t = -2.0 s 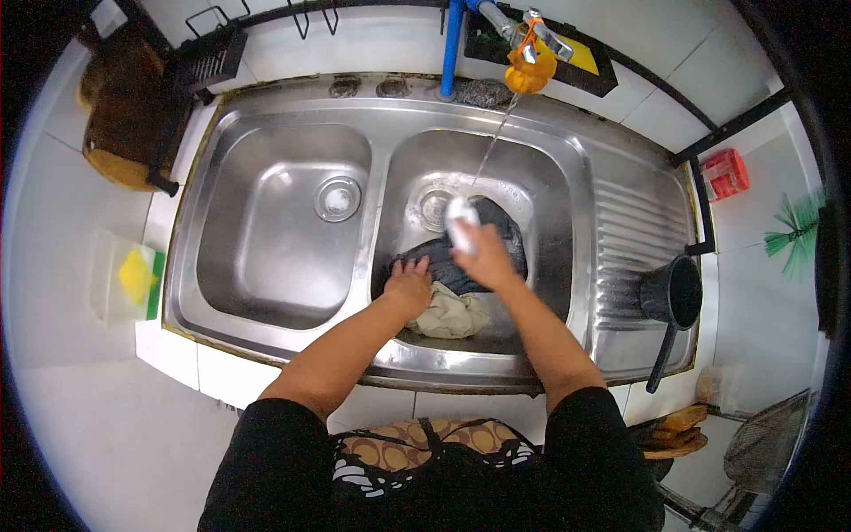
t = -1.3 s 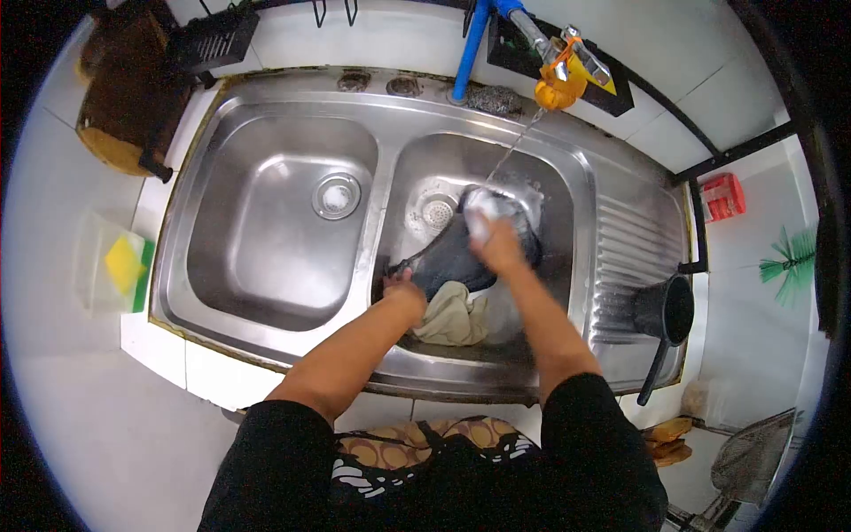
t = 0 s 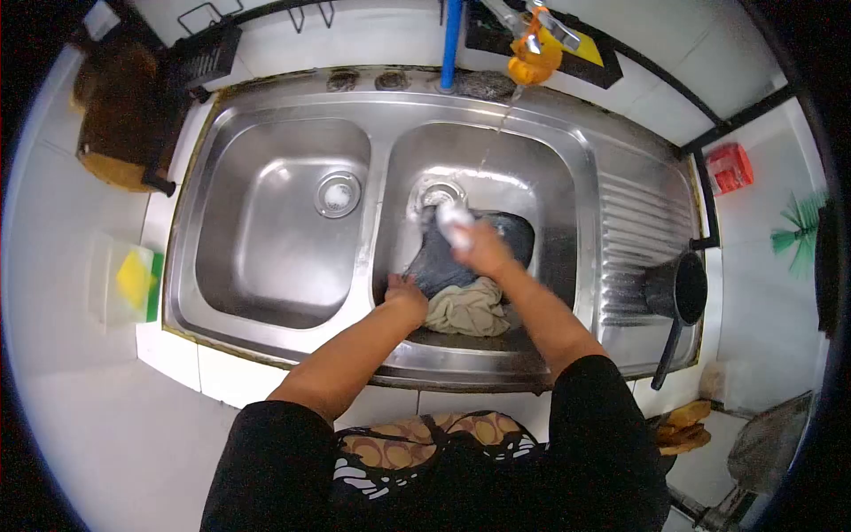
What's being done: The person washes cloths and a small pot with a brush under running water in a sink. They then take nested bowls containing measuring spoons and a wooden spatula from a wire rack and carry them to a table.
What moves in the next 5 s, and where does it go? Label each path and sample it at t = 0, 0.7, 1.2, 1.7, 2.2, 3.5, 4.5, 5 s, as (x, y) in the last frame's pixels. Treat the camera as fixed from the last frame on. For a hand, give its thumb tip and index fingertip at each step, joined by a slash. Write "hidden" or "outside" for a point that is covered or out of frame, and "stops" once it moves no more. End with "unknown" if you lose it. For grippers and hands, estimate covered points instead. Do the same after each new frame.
white scrub brush with blue bristles: (453, 222) (473, 213) (507, 222) (504, 226) (477, 208) (484, 224) (532, 233) (479, 228)
yellow and grey cloth: (455, 257) (461, 253) (461, 241) (455, 254) (458, 253) (456, 267) (482, 233) (478, 231)
left hand: (413, 312)/(411, 302) (411, 322)/(415, 302) (438, 264)/(436, 245) (420, 321)/(418, 304) (409, 313)/(424, 281) (454, 248)/(450, 222) (427, 275)/(425, 272) (412, 301)/(424, 284)
right hand: (458, 255)/(449, 224) (468, 234)/(468, 206) (497, 230)/(516, 210) (497, 250)/(501, 217) (474, 235)/(472, 205) (485, 232)/(484, 201) (534, 251)/(535, 206) (477, 246)/(472, 217)

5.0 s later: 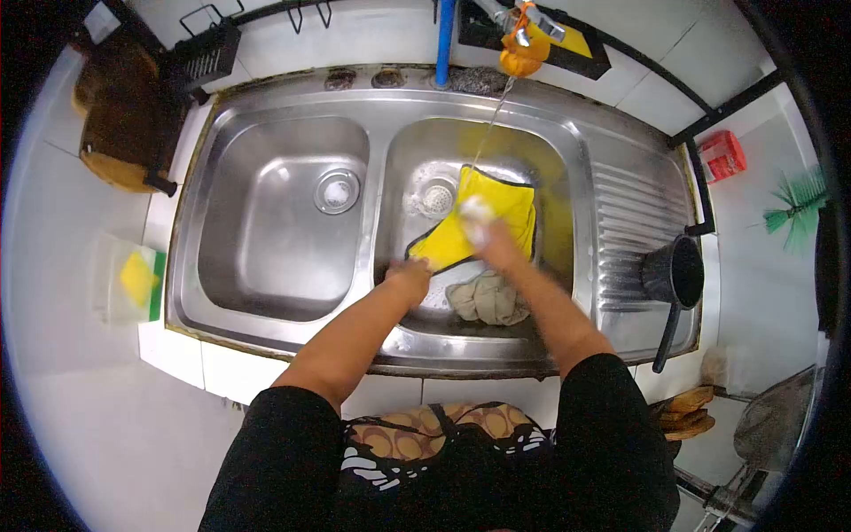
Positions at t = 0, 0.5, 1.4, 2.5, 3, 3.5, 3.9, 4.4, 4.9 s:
white scrub brush with blue bristles: (476, 219) (508, 192) (444, 249) (482, 151) (480, 147) (497, 150) (506, 122) (478, 141) (520, 179)
yellow and grey cloth: (476, 223) (475, 223) (476, 238) (473, 254) stops
metal faucet handle: (543, 23) (543, 23) (543, 23) (541, 21) (531, 5) stops
left hand: (413, 293)/(424, 276) (427, 269)/(430, 261) (416, 286)/(411, 280) (569, 38)/(542, 18) (471, 31)/(468, 44) (477, 108)/(496, 123) (516, 107)/(497, 94) (458, 111)/(474, 110) (480, 142)/(489, 138)
right hand: (475, 237)/(469, 209) (496, 213)/(499, 186) (458, 248)/(450, 223) (479, 175)/(494, 139) (473, 167)/(488, 125) (494, 168)/(504, 130) (494, 144)/(509, 113) (476, 166)/(486, 127) (512, 198)/(524, 168)

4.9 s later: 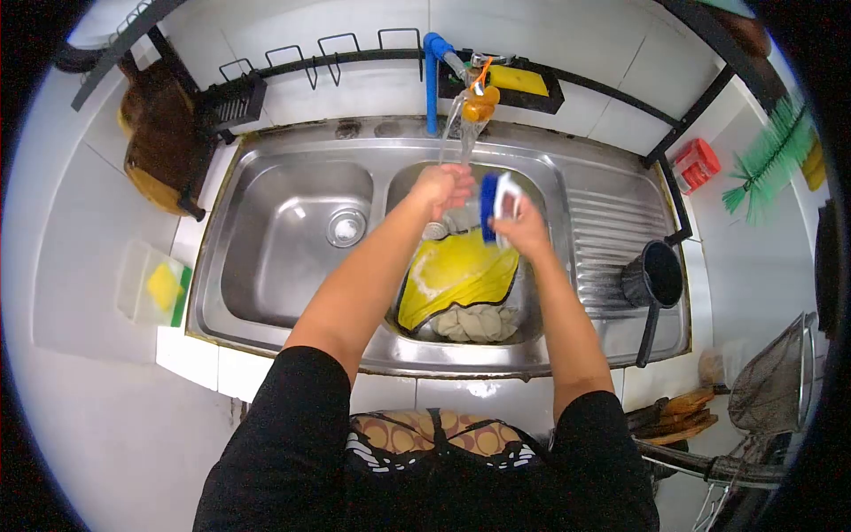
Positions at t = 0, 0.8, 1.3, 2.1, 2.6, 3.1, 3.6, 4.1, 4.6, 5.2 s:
white scrub brush with blue bristles: (499, 207) (504, 55) (521, 65) stops
yellow and grey cloth: (459, 275) (459, 275) (456, 269) (455, 228) (457, 202) (474, 190) (437, 213) (453, 223) (458, 208) (454, 208)
left hand: (460, 177)/(468, 173) (474, 152)/(479, 161) (431, 247)/(416, 239) (466, 204)/(459, 193) (475, 189)/(465, 158) (472, 145)/(480, 152) (444, 199)/(445, 213) (454, 203)/(453, 214) (464, 156)/(463, 173) (476, 177)/(471, 165)
right hand: (491, 223)/(501, 197) (522, 73)/(522, 31) (482, 252)/(478, 237) (462, 197)/(460, 182) (465, 174)/(463, 157) (483, 198)/(462, 199) (451, 201)/(452, 212) (465, 203)/(464, 207) (463, 186)/(462, 181) (471, 185)/(470, 160)

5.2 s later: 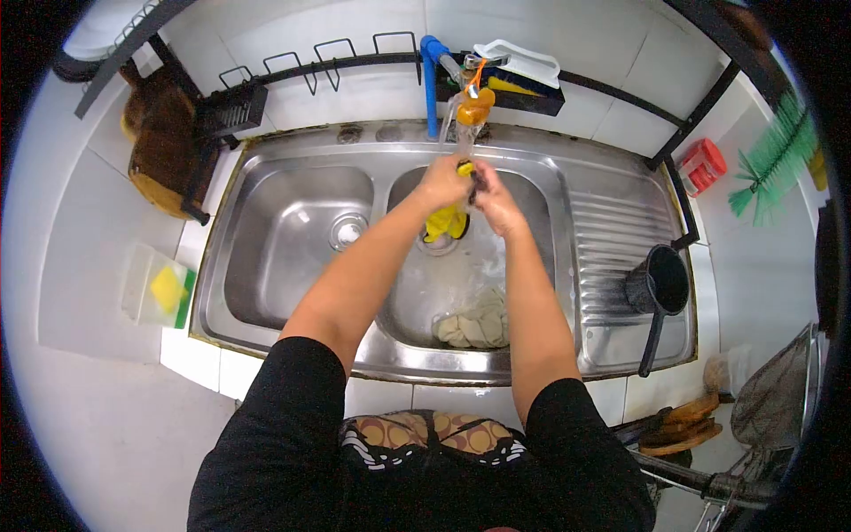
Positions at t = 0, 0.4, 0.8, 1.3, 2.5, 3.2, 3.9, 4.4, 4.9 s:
yellow and grey cloth: (451, 213) (469, 197) (449, 216) (447, 219) (468, 183) (448, 193) (443, 228) (446, 203) (446, 205)
left hand: (474, 181)/(470, 170) (467, 156)/(473, 153) (453, 196)/(447, 193) (452, 193)/(448, 203) (446, 150)/(456, 156) (437, 176)/(444, 190) (474, 182)/(453, 169) (438, 184)/(421, 176) (483, 155)/(468, 143)
right hand: (470, 190)/(469, 164) (489, 205)/(469, 197) (456, 186)/(465, 199) (459, 186)/(459, 196) (480, 183)/(473, 161) (460, 171)/(463, 161) (464, 190)/(465, 190) (511, 152)/(510, 137) (443, 209)/(443, 189)

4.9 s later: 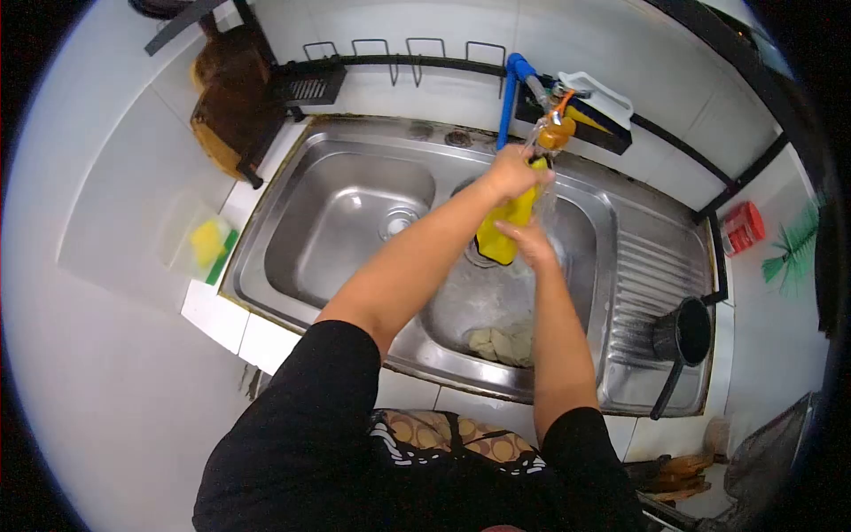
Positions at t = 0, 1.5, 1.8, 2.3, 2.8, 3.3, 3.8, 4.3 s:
yellow and grey cloth: (508, 219) (482, 208) (452, 162) stops
beige cloth: (503, 343) (503, 343) (496, 340) (506, 226) (523, 223) (511, 233) (508, 231) (513, 226)
left hand: (553, 179)/(539, 165) (472, 164)/(466, 170) (445, 170)/(415, 160) (498, 192)/(503, 195) (526, 195)/(528, 188) (512, 176)/(512, 173) (524, 185)/(524, 182) (524, 181)/(527, 168)
right hand: (502, 223)/(505, 203) (504, 245)/(499, 232) (496, 341)/(491, 324) (515, 213)/(512, 206) (525, 210)/(528, 193) (520, 201)/(541, 189) (536, 180)/(538, 174) (539, 185)/(539, 179)

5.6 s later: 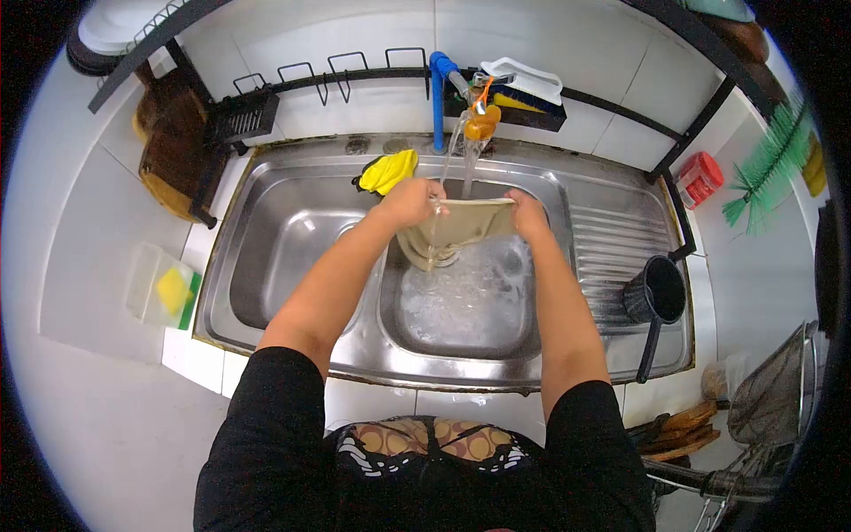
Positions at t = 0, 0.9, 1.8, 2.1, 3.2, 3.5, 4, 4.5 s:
left hand: (447, 213)/(437, 195) (443, 182)/(460, 196) (469, 214)/(461, 221) (466, 176)/(456, 176) (443, 205)/(451, 206) (456, 202)/(459, 208) (458, 170)/(467, 183) (463, 181)/(460, 197)
right hand: (515, 204)/(509, 199) (487, 217)/(464, 211) (477, 209)/(472, 217) (479, 189)/(484, 179) (468, 203)/(465, 208) (478, 193)/(475, 198) (494, 190)/(481, 186) (474, 185)/(473, 190)

